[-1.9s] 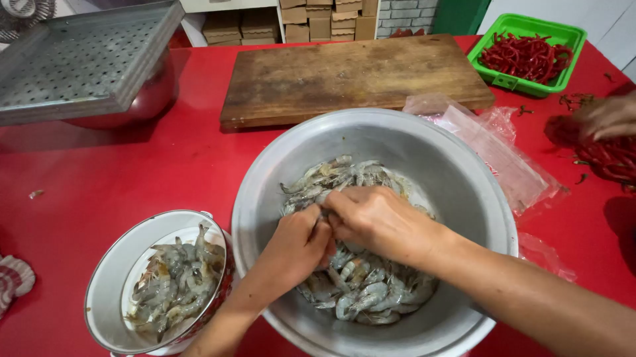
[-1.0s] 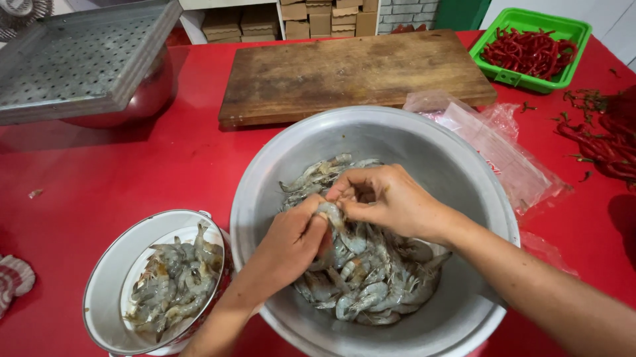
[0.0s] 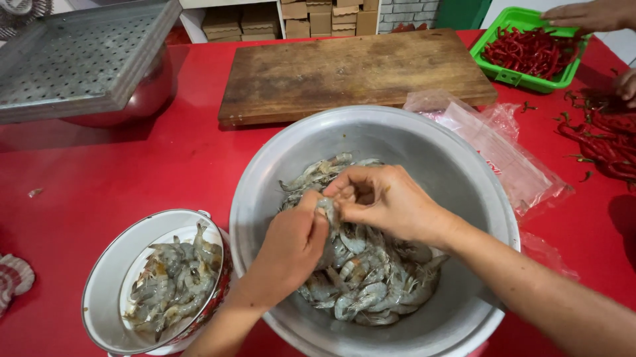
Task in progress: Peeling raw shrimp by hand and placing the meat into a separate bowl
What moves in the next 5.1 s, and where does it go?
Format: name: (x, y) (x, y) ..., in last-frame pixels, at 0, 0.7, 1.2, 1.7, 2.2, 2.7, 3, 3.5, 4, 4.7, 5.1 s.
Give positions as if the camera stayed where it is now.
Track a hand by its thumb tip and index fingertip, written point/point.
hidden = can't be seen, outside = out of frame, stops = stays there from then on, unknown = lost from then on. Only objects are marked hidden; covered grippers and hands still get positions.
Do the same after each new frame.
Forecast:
raw grey shrimp: (329, 211) (327, 197) (323, 200) (322, 203) (327, 195) (337, 192) (329, 199) (329, 197) (324, 206) stops
left hand: (323, 212)/(326, 220) (347, 215)/(325, 217) (315, 211)/(323, 218) (320, 212)/(330, 227) (320, 204)/(329, 206) (322, 207)/(319, 220) (323, 213)/(326, 228) (322, 212)/(318, 228) (324, 216)/(319, 233) (319, 219)/(315, 241) (327, 219)/(331, 235)
right hand: (336, 209)/(325, 200) (339, 194)/(338, 188) (343, 202)/(333, 192) (340, 200)/(336, 198) (330, 205)/(332, 178) (338, 202)/(337, 196) (332, 207)/(340, 201) (333, 206)/(333, 191) (329, 205)/(324, 200) (333, 205)/(326, 204) (343, 206)/(336, 200)

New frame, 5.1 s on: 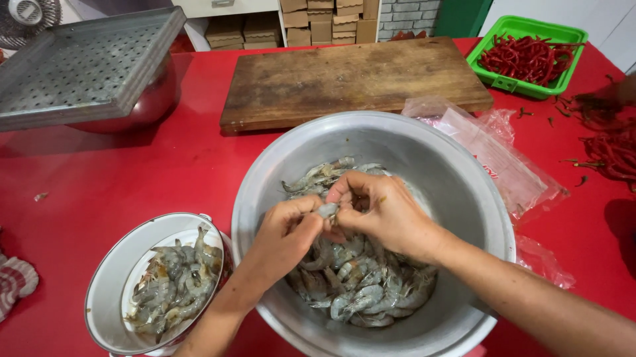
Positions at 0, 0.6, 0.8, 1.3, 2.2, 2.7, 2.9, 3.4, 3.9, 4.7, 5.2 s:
raw grey shrimp: (327, 210) (320, 214) (318, 216) (319, 218) (323, 201) (318, 190) (332, 194) (335, 202) (322, 209) (331, 212) (344, 232)
left hand: (326, 223)/(330, 238) (334, 228)/(329, 218) (335, 229)/(334, 221) (333, 230)/(320, 223) (319, 211)/(325, 203) (309, 203)/(323, 217) (324, 203)/(326, 225) (323, 211)/(321, 226) (317, 216)/(315, 234) (334, 220)/(327, 239) (328, 241)/(337, 246)
right hand: (342, 210)/(335, 205) (342, 214)/(334, 206) (339, 217)/(331, 212) (340, 215)/(330, 209) (335, 203)/(331, 207) (339, 191)/(338, 196) (333, 201)/(319, 176) (346, 216)/(322, 193) (330, 222)/(322, 208) (346, 212)/(340, 214) (340, 225)/(350, 232)

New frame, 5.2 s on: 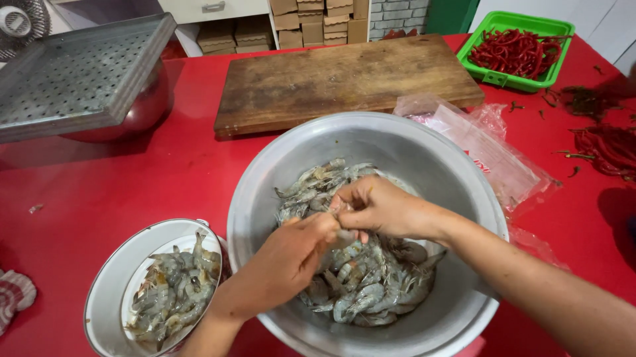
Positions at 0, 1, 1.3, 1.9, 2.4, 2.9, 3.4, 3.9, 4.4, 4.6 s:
raw grey shrimp: (340, 232) (178, 229) (157, 275) hidden hidden hidden hidden hidden hidden hidden
raw grey shrimp: hidden hidden hidden hidden hidden hidden (361, 205) (345, 213) (333, 190) (332, 192)
shrimp shell piece: hidden (586, 184) (514, 209) hidden hidden hidden hidden hidden hidden hidden
left hand: (324, 242)/(332, 245) (149, 236)/(163, 244) (141, 275)/(156, 280) (174, 282)/(177, 262) (169, 286)/(177, 271) (225, 272)/(231, 253) (298, 258)/(310, 243) (340, 222)/(339, 210) (331, 201)/(337, 213) (334, 201)/(339, 218)
right hand: (336, 225)/(346, 231) (590, 182)/(570, 183) (525, 214)/(516, 211) (517, 239)/(506, 215) (548, 234)/(544, 222) (375, 218)/(380, 221) (358, 225)/(376, 211) (354, 226)/(354, 216) (345, 204)/(352, 198) (347, 201)/(353, 199)

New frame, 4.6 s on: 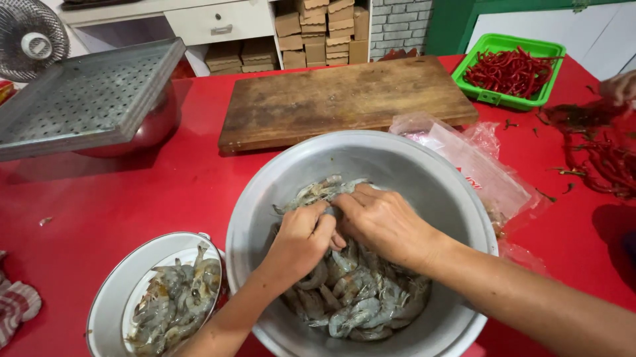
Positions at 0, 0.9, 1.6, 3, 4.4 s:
shrimp shell piece: hidden hidden hidden (344, 201) (524, 231)
left hand: (333, 217)/(338, 233) (325, 213)/(332, 212) (318, 211)/(338, 206) (335, 215)/(335, 203) (325, 218)/(330, 206)
right hand: (345, 217)/(351, 215) (346, 221)/(344, 214) (347, 205)/(344, 205) (347, 206)/(337, 198) (531, 233)/(532, 230)

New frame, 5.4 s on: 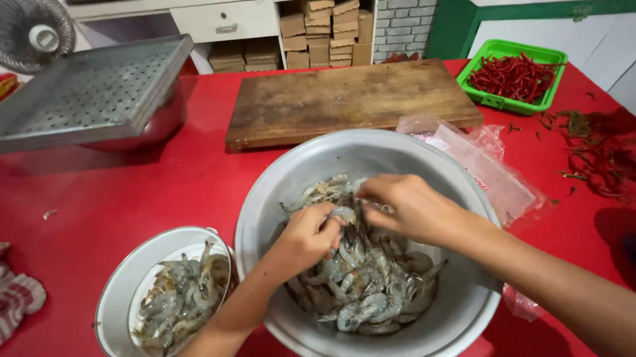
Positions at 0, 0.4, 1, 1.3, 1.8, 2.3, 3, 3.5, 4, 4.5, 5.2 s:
raw grey shrimp: (342, 214) (329, 211) (333, 208) (333, 208) (336, 209) (340, 211) (339, 212) (341, 210) (339, 206) (337, 202) (339, 199)
left hand: (339, 221)/(342, 231) (336, 218)/(332, 236) (335, 214)/(337, 230) (335, 215)/(340, 234) (333, 212)/(340, 231) (334, 215)/(343, 234) (338, 217)/(345, 236) (336, 215)/(343, 231) (329, 203)/(340, 197) (324, 198)/(317, 185) (339, 208)/(335, 209)
right hand: (363, 210)/(362, 200) (339, 225)/(343, 211) (344, 210)/(341, 208) (347, 212)/(342, 205) (344, 215)/(344, 206) (347, 205)/(348, 203) (342, 209)/(347, 208) (346, 202)/(350, 203) (351, 205)/(341, 193) (350, 204)/(345, 194) (350, 202)/(348, 193)

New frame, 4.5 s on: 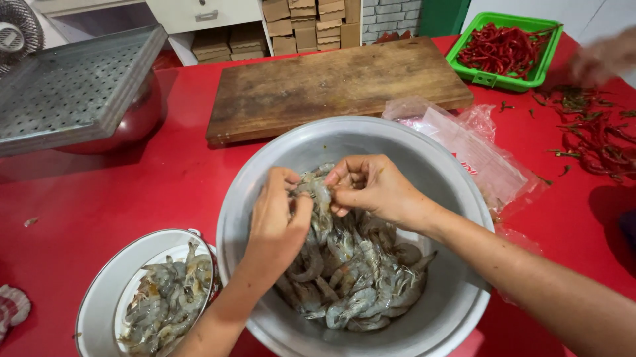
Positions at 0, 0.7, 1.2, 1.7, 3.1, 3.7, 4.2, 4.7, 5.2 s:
raw grey shrimp: (317, 196) (319, 194) (321, 199) (317, 199) (313, 205) (313, 219) (317, 207) (322, 207) (321, 202)
left hand: (302, 194)/(295, 180) (321, 203)/(316, 204) (318, 209)/(313, 209) (312, 200)/(315, 218) (308, 201)/(315, 225) (316, 210)/(318, 231) (320, 209)/(322, 229) (318, 205)/(325, 230) (314, 201)/(326, 226)
right hand: (331, 198)/(326, 187) (330, 196)/(328, 187) (330, 199)/(328, 193) (322, 207)/(322, 198) (324, 196)/(321, 186) (325, 224)/(324, 214) (319, 204)/(332, 199) (335, 188)/(327, 193) (327, 208)/(328, 200)

